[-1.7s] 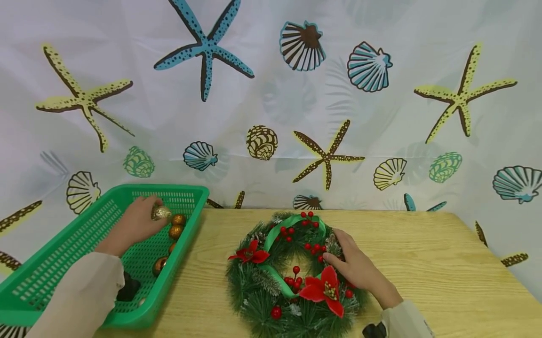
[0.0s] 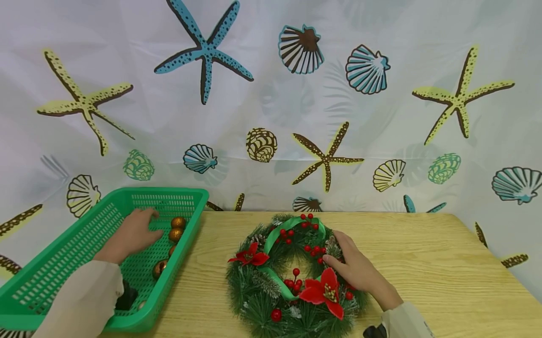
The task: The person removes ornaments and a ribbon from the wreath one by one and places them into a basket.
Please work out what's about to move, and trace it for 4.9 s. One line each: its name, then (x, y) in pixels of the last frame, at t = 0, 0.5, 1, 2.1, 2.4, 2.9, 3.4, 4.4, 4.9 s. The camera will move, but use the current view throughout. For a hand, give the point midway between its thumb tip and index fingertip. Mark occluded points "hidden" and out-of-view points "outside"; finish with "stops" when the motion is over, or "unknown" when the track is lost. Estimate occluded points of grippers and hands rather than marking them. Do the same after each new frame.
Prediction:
green satin ribbon: (273, 236) (273, 236) (273, 236) (273, 236) (273, 236) (273, 236) (275, 233) (264, 231) (278, 221)
left hand: (160, 219) (175, 206) (194, 197) (245, 211) (252, 214) (263, 225) (265, 230) (254, 210) (264, 201)

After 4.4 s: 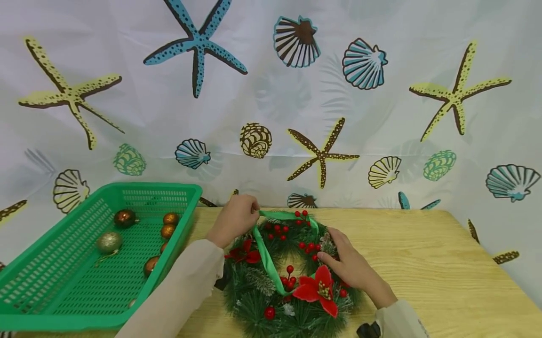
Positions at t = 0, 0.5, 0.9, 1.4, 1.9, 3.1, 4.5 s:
green satin ribbon: (257, 228) (272, 219) (279, 205) (270, 193) (251, 189) (217, 179) (114, 176)
left hand: (248, 207) (258, 198) (260, 182) (250, 172) (228, 168) (189, 156) (88, 132)

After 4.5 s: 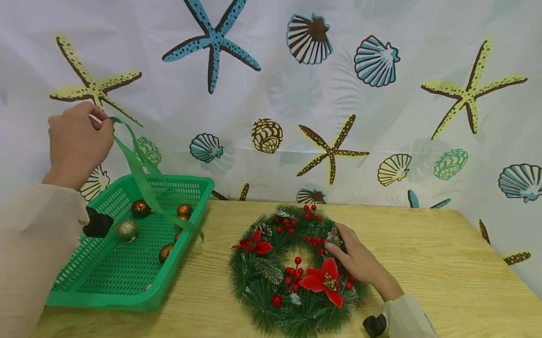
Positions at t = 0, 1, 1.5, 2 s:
green satin ribbon: (135, 167) (106, 184) (135, 230) hidden
left hand: (112, 125) (101, 152) (132, 192) unknown

